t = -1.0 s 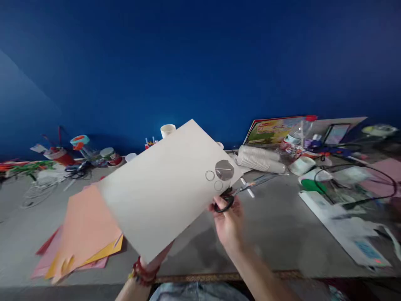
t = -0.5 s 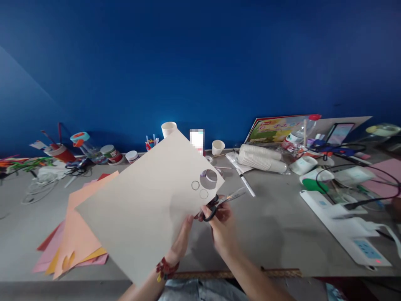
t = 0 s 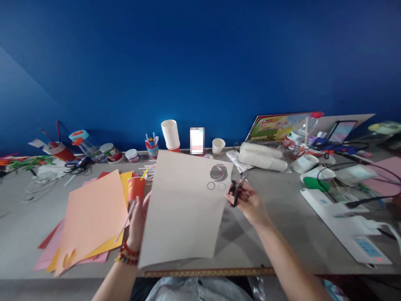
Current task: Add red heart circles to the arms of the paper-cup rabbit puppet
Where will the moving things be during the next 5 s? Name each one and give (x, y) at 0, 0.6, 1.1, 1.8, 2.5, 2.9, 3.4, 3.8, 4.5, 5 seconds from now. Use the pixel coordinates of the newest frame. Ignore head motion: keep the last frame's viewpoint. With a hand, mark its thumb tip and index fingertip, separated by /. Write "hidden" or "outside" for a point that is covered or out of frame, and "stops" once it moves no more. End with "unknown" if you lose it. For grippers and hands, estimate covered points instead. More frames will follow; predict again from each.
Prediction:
white paper sheet with a round hole: (186, 205) (215, 213) (236, 248) (231, 234) stops
black-handled scissors: (237, 186) (265, 196) (256, 217) (241, 182) (238, 181) stops
small clear tape roll: hidden hidden (209, 160) (209, 160) (211, 156) (205, 195) (202, 194) stops
black and white pen: hidden hidden (195, 177) (195, 177) (195, 177) (195, 177) (195, 177) (195, 177) (193, 171) (210, 183)
left hand: (149, 197)/(163, 193) (188, 207)/(184, 193) (215, 259)/(216, 222) (214, 249)/(215, 215) (214, 249)/(215, 215) (218, 253)/(216, 218) (201, 212)/(202, 196) (199, 205)/(199, 188) (203, 201)/(201, 188) (203, 200)/(200, 187)
right hand: (224, 196)/(230, 192) (250, 203)/(255, 196) (258, 224)/(260, 221) (244, 187)/(247, 188) (210, 157)/(212, 152) (208, 202)/(203, 189) (204, 200)/(201, 185) (204, 199)/(202, 185) (200, 181)/(194, 179) (208, 185)/(205, 184)

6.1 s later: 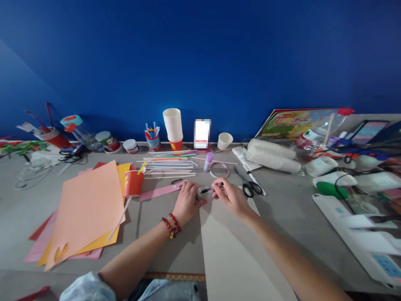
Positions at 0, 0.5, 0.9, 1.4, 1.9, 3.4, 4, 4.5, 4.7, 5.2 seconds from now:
small clear tape roll: (203, 193) (202, 193) (201, 194) (200, 197) (200, 196) (203, 193) (203, 194) (212, 192) stops
black and white pen: (212, 188) (210, 186) (209, 189) (201, 188) (194, 183) (212, 185) (232, 189) (236, 189) (237, 192) (226, 189)
left hand: (204, 200)/(204, 187) (203, 199)/(203, 187) (204, 200)/(203, 188) (204, 200)/(202, 190) (204, 200)/(201, 186) (205, 200)/(203, 187) (206, 199)/(203, 187) (215, 200)/(212, 186) stops
right hand: (215, 186)/(213, 188) (207, 187)/(206, 190) (204, 191)/(202, 193) (200, 191)/(202, 193) (195, 186)/(198, 190) (207, 186)/(206, 190) (230, 185)/(224, 183) (234, 188)/(227, 183) (229, 189)/(227, 187) (218, 189)/(218, 193)

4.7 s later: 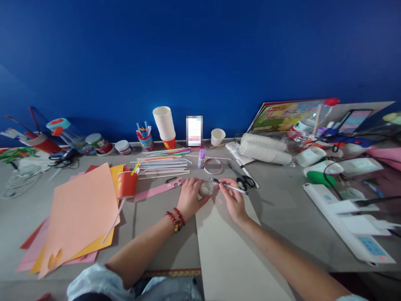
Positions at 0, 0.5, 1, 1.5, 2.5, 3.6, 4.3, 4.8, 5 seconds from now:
small clear tape roll: (206, 189) (205, 189) (204, 189) (203, 189) (204, 189) (202, 197) (198, 198) stops
black and white pen: (229, 186) (218, 184) (217, 184) (210, 185) (210, 173) (231, 191) stops
left hand: (208, 195)/(206, 182) (207, 196)/(205, 183) (208, 196)/(205, 183) (208, 195)/(205, 184) (209, 196)/(204, 184) (203, 205)/(204, 188) (199, 205)/(198, 190) stops
right hand: (221, 184)/(219, 182) (211, 185)/(211, 188) (210, 185)/(209, 188) (207, 185)/(208, 189) (205, 180)/(206, 185) (224, 186)/(219, 181) (222, 187)/(217, 184) stops

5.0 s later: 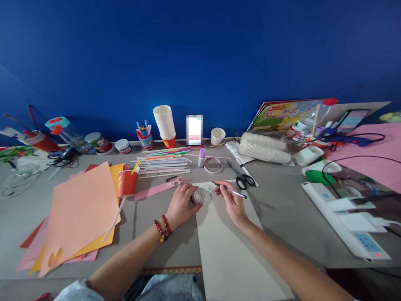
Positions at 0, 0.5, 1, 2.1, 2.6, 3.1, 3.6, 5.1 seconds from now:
small clear tape roll: (199, 196) (198, 196) (198, 197) (194, 197) (192, 200) (196, 197) (197, 197) (193, 156)
black and white pen: (229, 190) (229, 190) (215, 188) (204, 193) (191, 188) (203, 181) (231, 189) (254, 213)
left hand: (201, 204)/(199, 189) (199, 203)/(199, 188) (199, 203)/(200, 189) (199, 204)/(199, 190) (199, 203)/(198, 192) (201, 204)/(199, 190) (200, 204)/(199, 189) (149, 179)/(137, 163)
right hand: (221, 187)/(217, 184) (221, 186)/(216, 184) (207, 191)/(208, 194) (199, 194)/(200, 199) (195, 193)/(195, 197) (198, 187)/(201, 193) (222, 187)/(217, 181) (244, 206)/(239, 193)

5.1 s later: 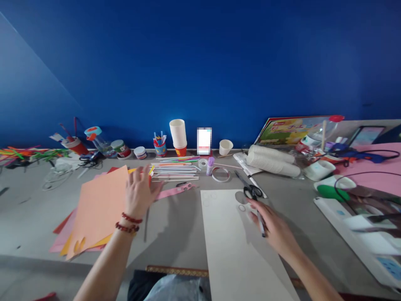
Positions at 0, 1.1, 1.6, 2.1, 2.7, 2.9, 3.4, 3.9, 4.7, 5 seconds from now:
black and white pen: (260, 219) (185, 169) (242, 198) (237, 186) (233, 182) stops
red paper-cup rabbit puppet: (143, 180) (156, 144) (134, 135) (139, 137) (151, 137) (145, 136) (157, 138) (162, 141) (173, 145) (169, 144)
left hand: (163, 181)/(154, 166) (167, 154)/(142, 137) (150, 146)/(116, 132) (156, 146)/(135, 135) (165, 148)/(148, 138) (162, 147)/(145, 137) (168, 148)/(156, 137) (170, 152)/(162, 139) (178, 155)/(173, 143) (176, 154)/(171, 140)
right hand: (251, 214)/(246, 201) (178, 162)/(175, 151) (237, 194)/(229, 186) (239, 179)/(232, 175) (191, 198)/(187, 183) (196, 226)/(189, 214) (181, 189)/(181, 175) (174, 177)/(172, 180) (176, 170)/(174, 174) (176, 170)/(175, 174)

